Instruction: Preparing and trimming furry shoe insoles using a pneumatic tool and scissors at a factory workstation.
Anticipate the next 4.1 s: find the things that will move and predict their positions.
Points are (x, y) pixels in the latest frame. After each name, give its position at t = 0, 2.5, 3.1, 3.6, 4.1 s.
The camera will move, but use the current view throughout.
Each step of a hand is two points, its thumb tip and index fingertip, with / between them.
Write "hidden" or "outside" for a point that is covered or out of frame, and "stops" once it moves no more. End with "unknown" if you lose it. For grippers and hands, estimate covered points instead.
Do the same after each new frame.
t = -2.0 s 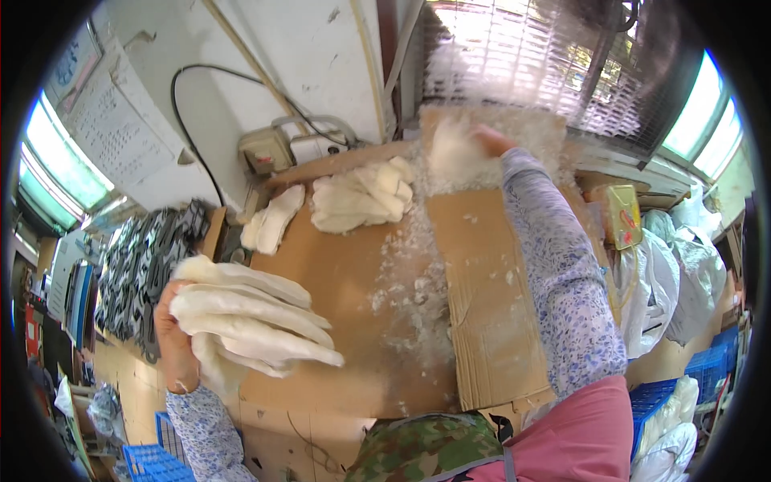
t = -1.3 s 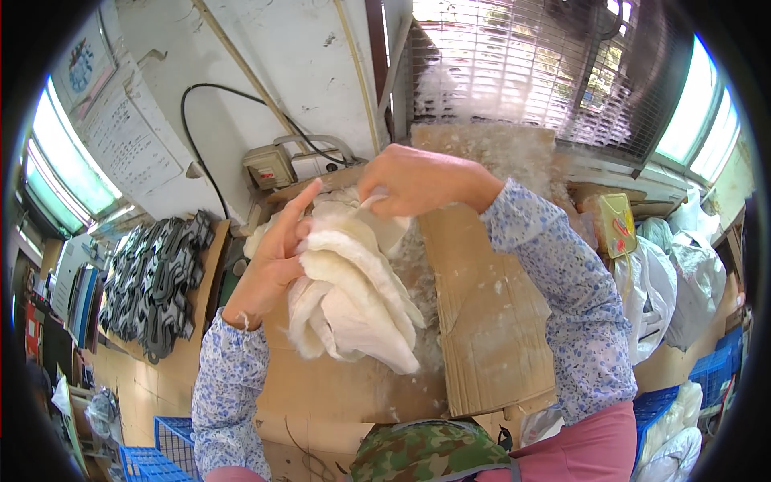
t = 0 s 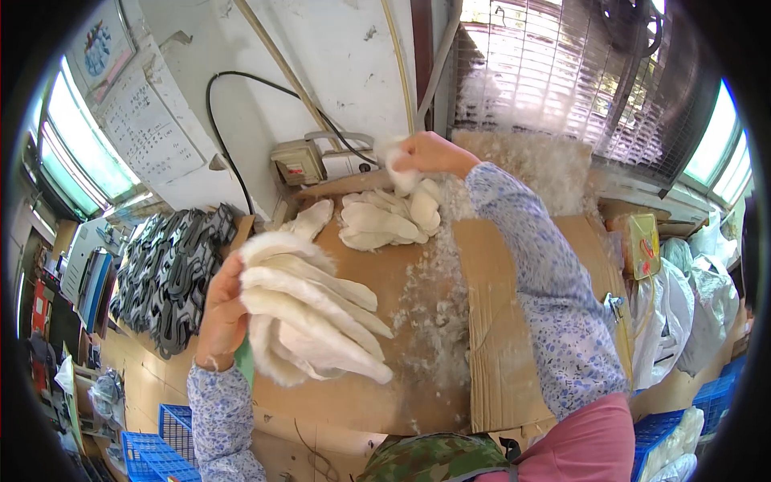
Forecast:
bunch of white furry insoles: (307, 311) (317, 440) (315, 402) (308, 432) (327, 423)
left hand: (260, 296)/(261, 248) (269, 438)/(242, 424) (277, 453)/(254, 435) (270, 447)/(249, 429) (299, 414)/(275, 394)
right hand: (399, 161)/(411, 164) (258, 278)/(258, 274) (224, 318)/(218, 309) (227, 378)/(221, 358) (217, 384)/(215, 347)

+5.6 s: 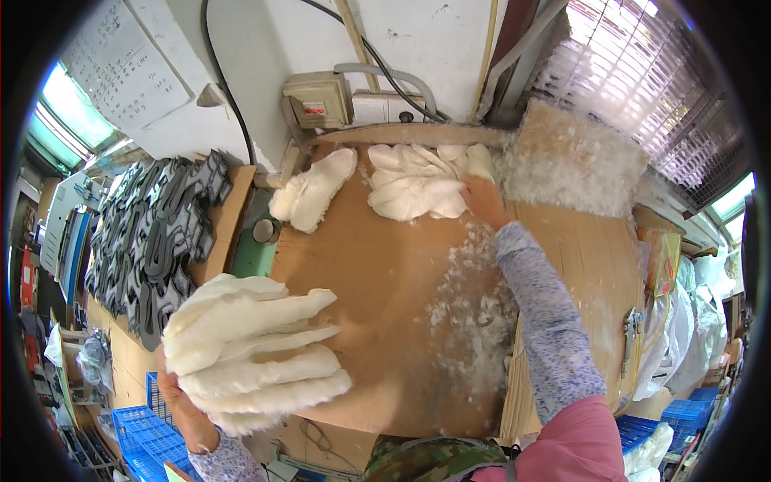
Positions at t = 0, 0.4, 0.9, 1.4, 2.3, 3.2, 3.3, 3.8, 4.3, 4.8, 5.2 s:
bunch of white furry insoles: (247, 349) (247, 347) (249, 362) (230, 342) (350, 264) (347, 268) stops
white furry insole with ragged edge: (436, 196) (462, 158) (471, 201) (500, 235) (538, 287) (524, 374) (527, 375) (450, 426) (447, 416) (446, 426) (439, 421)
left hand: (189, 370)/(172, 339) (191, 369)/(172, 330) (195, 406)/(167, 363) (166, 366)/(144, 320) (393, 262)/(403, 241) (530, 350)/(532, 338) (530, 353)/(533, 340) (450, 402)/(458, 376) (441, 394)/(441, 374) (442, 402)/(443, 383) (443, 397)/(435, 381)
right hand: (453, 193)/(453, 182) (463, 130)/(453, 124) (472, 156)/(465, 153) (499, 176)/(493, 165) (574, 277)/(563, 285) (560, 344)/(566, 337) (560, 343)/(566, 338) (591, 242)/(592, 250) (497, 359)/(499, 351) (521, 283)/(522, 293) (455, 386)/(460, 373)

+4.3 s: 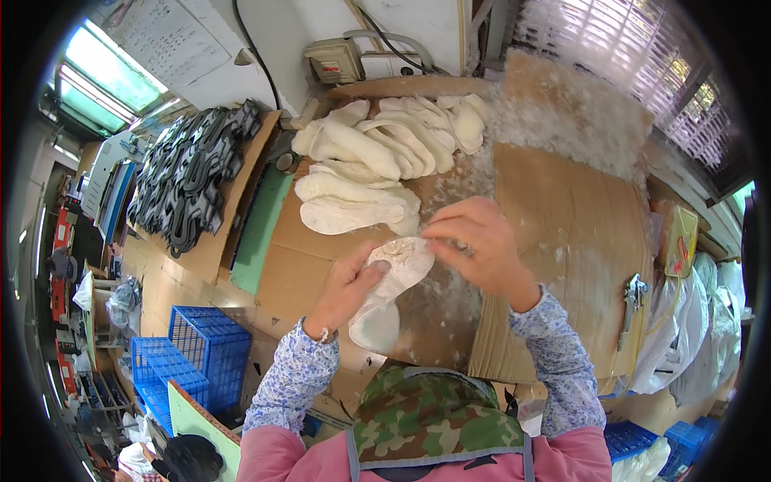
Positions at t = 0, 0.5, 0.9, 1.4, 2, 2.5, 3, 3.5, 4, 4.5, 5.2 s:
white furry insole with ragged edge: (385, 289) (389, 307) (382, 299) (383, 299) (379, 309) (374, 329) (339, 359) (356, 349) (330, 408) (269, 474) outside
left hand: (384, 266)/(391, 252) (387, 277)/(393, 262) (389, 275)/(386, 259) (391, 279)/(390, 266) (391, 284)/(395, 271) (389, 306)/(391, 291) (356, 350)/(355, 341) (363, 330)/(360, 315) (317, 381)/(316, 369) (254, 470)/(255, 461) outside
right hand: (437, 240)/(436, 228) (484, 192)/(487, 204) (395, 256)/(410, 256) (406, 254)/(414, 254) (407, 278)/(414, 265) (400, 305)/(416, 299) (516, 286)/(518, 291) (376, 324)/(360, 306) (314, 374)/(302, 376) (234, 451)/(230, 448) outside

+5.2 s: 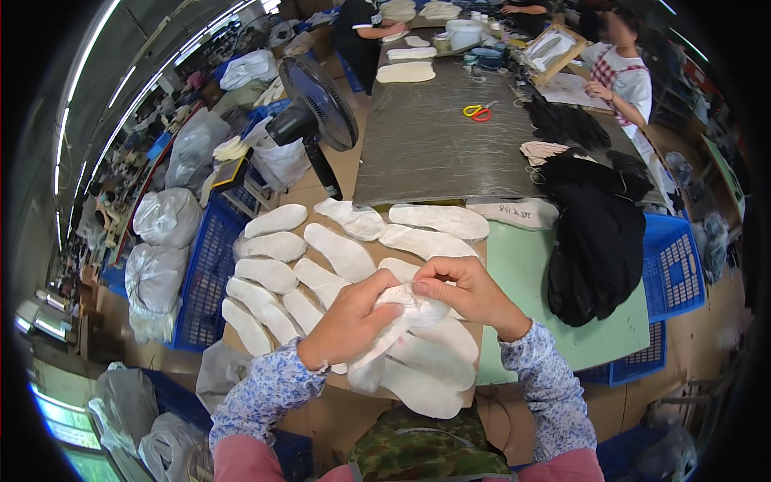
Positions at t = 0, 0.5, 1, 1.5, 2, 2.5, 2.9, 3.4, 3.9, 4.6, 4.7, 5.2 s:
white furry insole with ragged edge: (392, 325) (327, 334) hidden hidden hidden (270, 371) (422, 405) (526, 478) outside outside outside (569, 478)
red and yellow handled scissors: (481, 111) (481, 111) (481, 111) (474, 105) (487, 136) (461, 127) (553, 411) outside outside outside outside outside
left hand: (396, 312)/(394, 298) (317, 322)/(316, 311) (276, 333)/(264, 317) (291, 276)/(279, 266) (271, 280)/(263, 263) (252, 353)/(255, 304) (443, 389)/(453, 374) (543, 475)/(557, 459) outside/(572, 481) outside outside (516, 441)/(521, 435)
right hand: (418, 287)/(413, 288) (412, 193)/(405, 195) (468, 131)/(473, 117) (460, 113)/(465, 113) (485, 140)/(493, 141) (437, 141)/(443, 139) (515, 433)/(573, 382) outside/(599, 478) outside outside outside outside

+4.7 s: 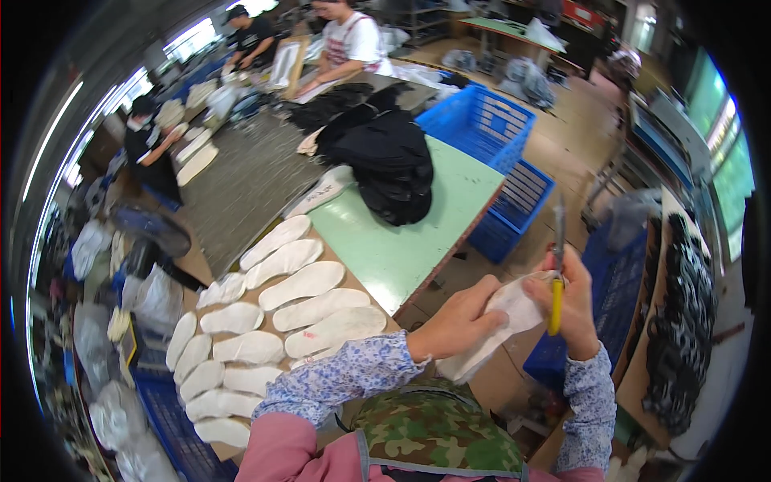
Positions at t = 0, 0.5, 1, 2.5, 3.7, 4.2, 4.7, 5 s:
white furry insole with ragged edge: (496, 325) (500, 287) (515, 288) (387, 252) outside outside hidden outside
red and yellow handled scissors: (558, 275) (598, 228) (603, 245) (517, 265) (300, 169) (214, 313) hidden hidden
left hand: (502, 318)/(497, 300) (424, 307)/(427, 302) (434, 295)/(440, 286) (362, 249)/(383, 242) outside outside unknown
right hand: (526, 281)/(544, 272) (574, 226)/(581, 222) (582, 238)/(585, 238) (495, 271)/(501, 264) (299, 167)/(304, 159) (272, 471)/(268, 475) outside outside

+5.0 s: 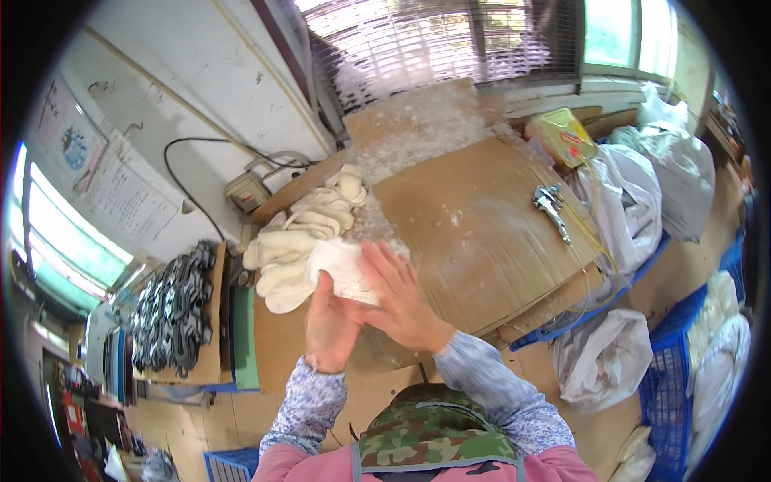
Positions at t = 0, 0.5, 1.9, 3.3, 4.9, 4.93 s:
bunch of white furry insoles: (284, 268) (284, 268) (284, 268) (261, 270) (244, 347) (247, 345)
white furry insole with ragged edge: (346, 268) (292, 302) (285, 332) (232, 290) hidden hidden
small bunch of white furry insoles: hidden hidden (288, 229) (288, 229) (269, 192) (267, 175)
left hand: (315, 274)/(340, 256) (256, 312)/(271, 293) (265, 321)/(262, 312) (183, 274)/(187, 275) (180, 325)/(186, 308) (180, 324)/(186, 309)
right hand: (390, 319)/(391, 293) (350, 258)/(357, 207) (323, 268)/(310, 246) (210, 223)/(210, 222) (274, 177)/(287, 170) (272, 174)/(283, 170)

